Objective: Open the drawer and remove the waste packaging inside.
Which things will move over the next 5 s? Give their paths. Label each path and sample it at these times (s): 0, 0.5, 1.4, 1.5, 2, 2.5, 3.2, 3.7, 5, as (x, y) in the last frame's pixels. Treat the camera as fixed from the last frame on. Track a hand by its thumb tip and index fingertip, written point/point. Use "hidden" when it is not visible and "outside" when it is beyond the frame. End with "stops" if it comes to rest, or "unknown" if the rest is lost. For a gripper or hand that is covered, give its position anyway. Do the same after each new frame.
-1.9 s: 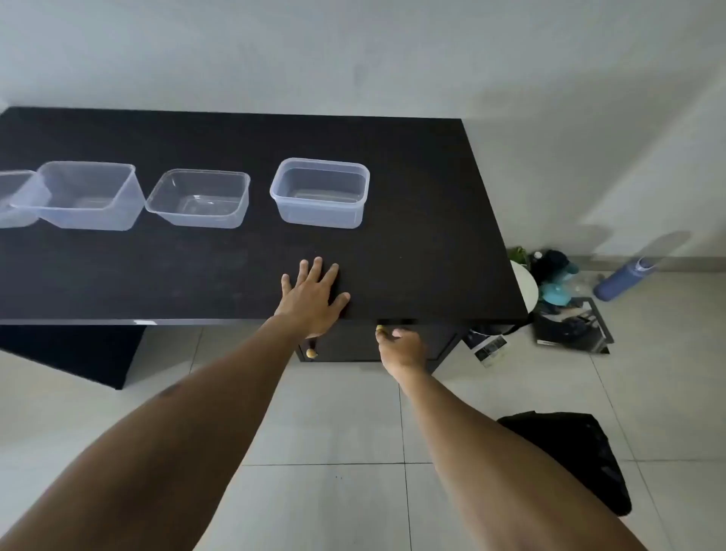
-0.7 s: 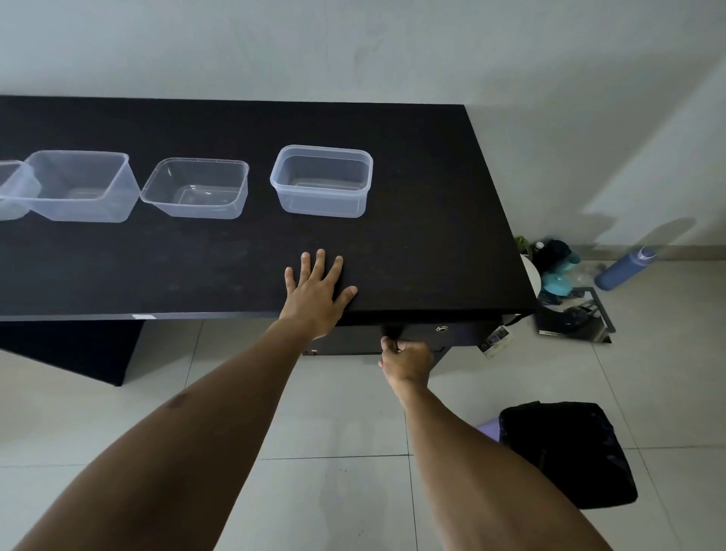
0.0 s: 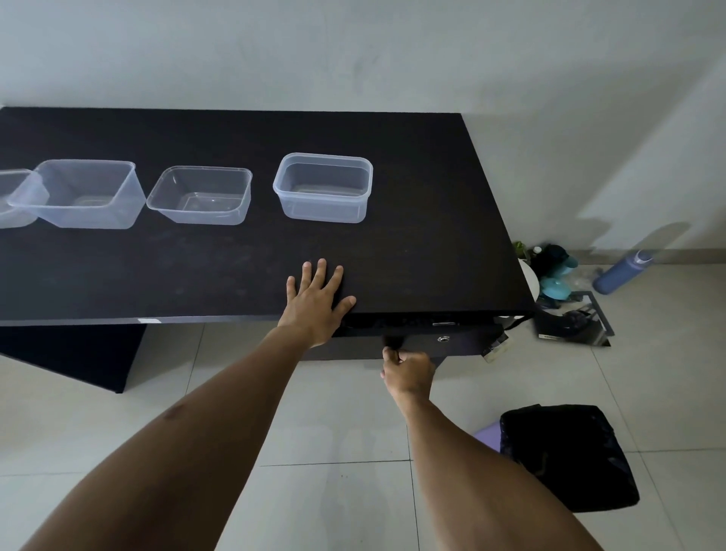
black desk drawer with gold knob: (392, 340) (394, 336) (392, 337) (393, 339) (398, 369) (401, 394) (399, 409) stops
purple and white plastic packets: hidden hidden hidden hidden (430, 371) (430, 371) (430, 371) (430, 371) (419, 362)
left hand: (350, 295)/(338, 263) (356, 334)/(355, 319) (355, 335)/(358, 319) (356, 345)/(361, 327) (359, 408)/(367, 387) (365, 466)/(369, 442) (370, 490)/(366, 453) (368, 411)/(361, 381) (397, 395)/(387, 339)
right hand: (386, 349)/(383, 371) (409, 349)/(407, 353) (404, 337)/(417, 329) (405, 345)/(419, 340) (413, 407)/(424, 399) (420, 464)/(430, 446) (416, 498)/(426, 463) (436, 406)/(443, 387) (420, 373)/(429, 343)

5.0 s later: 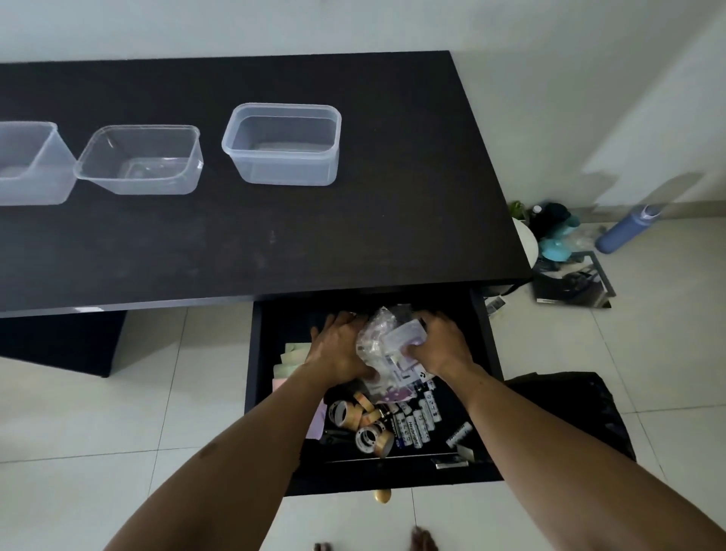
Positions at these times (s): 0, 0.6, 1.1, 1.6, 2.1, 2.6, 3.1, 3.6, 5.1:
clear plastic bags: (377, 347) (381, 373) (379, 368) (358, 360) (336, 360) (336, 359) (328, 356) (329, 355) (338, 359)
purple and white plastic packets: (403, 340) (400, 339) (414, 335) (426, 336) (378, 374) (402, 363) (376, 367) (380, 347) (422, 340)
left hand: (378, 377)/(368, 316) (373, 360)/(369, 311) (356, 340)/(378, 312) (315, 342)/(342, 322) (298, 352)/(328, 318) (293, 357)/(321, 316) (291, 347)/(314, 303) (294, 343)/(312, 301) (292, 350)/(312, 306)
right hand: (405, 351)/(414, 318) (412, 361)/(410, 329) (416, 349)/(418, 336) (436, 344)/(427, 328) (396, 394)/(379, 338) (410, 369)/(411, 360) (379, 387)/(373, 327) (389, 352)/(387, 337) (435, 350)/(433, 331)

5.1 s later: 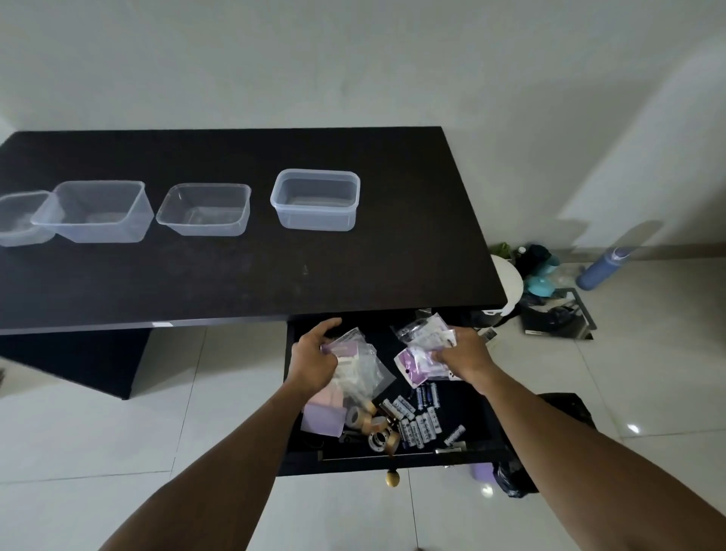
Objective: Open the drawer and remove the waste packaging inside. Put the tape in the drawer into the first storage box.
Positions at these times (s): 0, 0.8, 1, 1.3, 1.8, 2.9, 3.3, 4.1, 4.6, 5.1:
clear plastic bags: (357, 366) (471, 386) (529, 404) (570, 441) (522, 448) (520, 442) stops
purple and white plastic packets: (424, 350) (581, 381) (650, 403) (687, 440) (584, 444) hidden hidden hidden hidden hidden
left hand: (322, 357)/(337, 323) (451, 367)/(477, 327) (522, 387)/(554, 362) (576, 424)/(610, 407) (533, 431)/(541, 414) (598, 470)/(589, 448) (536, 403)/(525, 385) (347, 399)/(351, 385) (359, 409)/(367, 385) (358, 421)/(370, 390)
right hand: (435, 359)/(433, 344) (593, 393)/(599, 383) (656, 416)/(661, 410) (694, 450)/(701, 448) (590, 453)/(589, 447) (631, 459)/(628, 443) (602, 393)/(595, 380) (438, 397)/(439, 385) (421, 407)/(420, 393) (420, 406)/(418, 393)

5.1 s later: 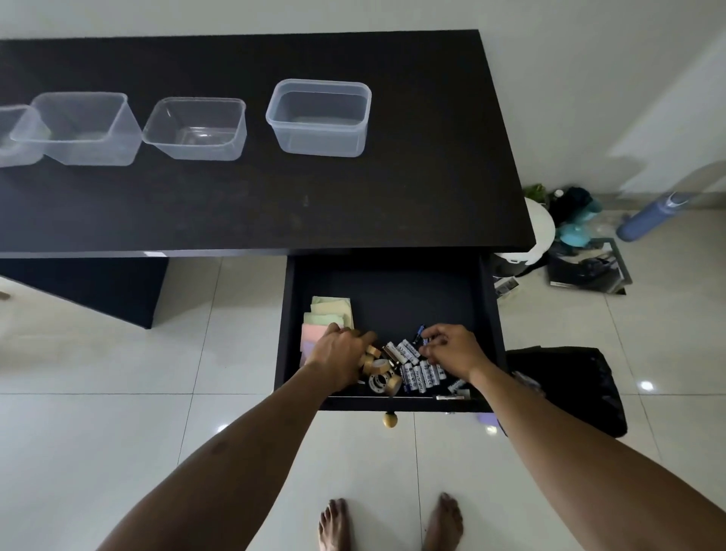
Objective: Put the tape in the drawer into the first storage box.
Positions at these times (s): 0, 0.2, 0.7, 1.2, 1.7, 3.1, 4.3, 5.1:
beige tape rolls: (365, 361) (365, 352) (366, 358) (360, 347) (342, 330) (335, 317) outside outside
beige tape rolls: (378, 359) (378, 359) (378, 359) (378, 359) (378, 359) (371, 349) outside outside
left hand: (357, 362)/(371, 332) (378, 364)/(377, 318) (364, 374)/(376, 358) (365, 357)/(367, 334) (348, 345)/(346, 319) (342, 328)/(343, 303) outside outside
right hand: (423, 352)/(422, 339) (424, 348)/(422, 337) (418, 353)/(418, 341) (384, 395)/(394, 378) (382, 394)/(392, 379) (364, 367)/(357, 341) outside outside

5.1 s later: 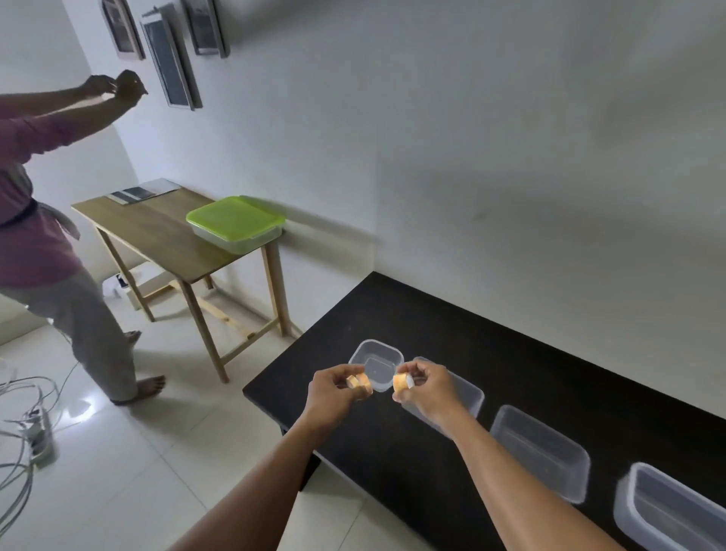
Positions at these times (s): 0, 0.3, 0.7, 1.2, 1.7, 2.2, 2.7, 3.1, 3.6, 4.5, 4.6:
beige tape rolls: (360, 383) (357, 351) (367, 355) (369, 375) stops
beige tape rolls: (403, 383) (389, 347) (380, 355) (383, 362) stops
left hand: (370, 392)/(365, 372) (362, 356)/(361, 343) (370, 356)/(373, 340) (374, 360)/(378, 344) (375, 350)/(377, 342) (459, 486)/(460, 477) outside outside outside outside outside
right hand: (392, 395)/(397, 375) (379, 360)/(382, 342) (377, 360)/(377, 346) (382, 360)/(382, 348) (401, 354)/(403, 347) (509, 506)/(509, 495) outside outside outside outside outside

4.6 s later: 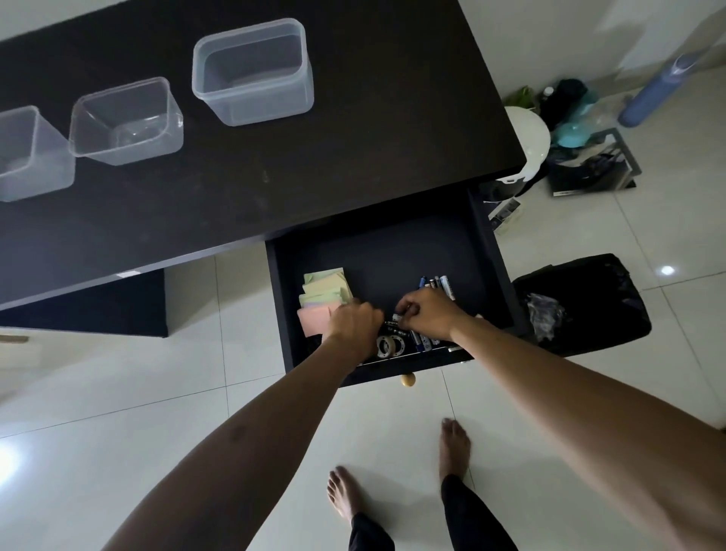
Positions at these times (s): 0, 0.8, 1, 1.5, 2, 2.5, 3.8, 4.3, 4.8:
beige tape rolls: hidden (351, 294) (332, 293) (330, 293) (331, 299) (332, 304) outside outside outside
beige tape rolls: (389, 347) (389, 347) (383, 344) (397, 338) (395, 342) (390, 314) outside outside outside
left hand: (363, 328)/(369, 318) (362, 300)/(358, 281) (345, 299)/(337, 285) (336, 296)/(335, 280) (337, 303)/(335, 287) (338, 311)/(337, 294) outside outside outside
right hand: (402, 323)/(397, 315) (403, 337)/(378, 326) (397, 343)/(367, 340) (411, 335)/(384, 335) (400, 344)/(374, 345) (392, 334)/(373, 308) outside outside outside

